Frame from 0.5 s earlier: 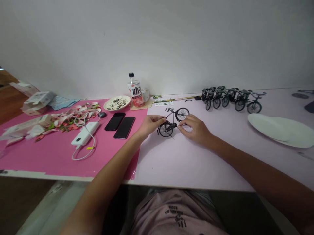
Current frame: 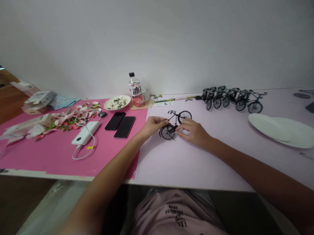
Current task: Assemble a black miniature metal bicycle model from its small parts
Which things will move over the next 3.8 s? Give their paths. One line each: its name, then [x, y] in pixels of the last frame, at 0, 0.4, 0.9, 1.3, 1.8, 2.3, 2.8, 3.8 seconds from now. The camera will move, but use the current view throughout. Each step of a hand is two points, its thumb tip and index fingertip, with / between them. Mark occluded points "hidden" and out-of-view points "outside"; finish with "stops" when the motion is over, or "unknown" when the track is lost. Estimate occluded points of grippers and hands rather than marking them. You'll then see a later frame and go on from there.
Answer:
left hand: [171, 122]/[170, 122] [173, 123]/[171, 122] [173, 124]/[172, 123] [171, 120]/[170, 120] [172, 122]/[171, 121] [171, 118]/[169, 120] [169, 116]/[167, 120] [178, 127]/[165, 122]
right hand: [177, 131]/[177, 132] [177, 131]/[176, 130] [179, 127]/[179, 127] [181, 125]/[181, 126] [175, 130]/[178, 132] [183, 123]/[182, 120] [181, 123]/[181, 123] [181, 124]/[180, 126]

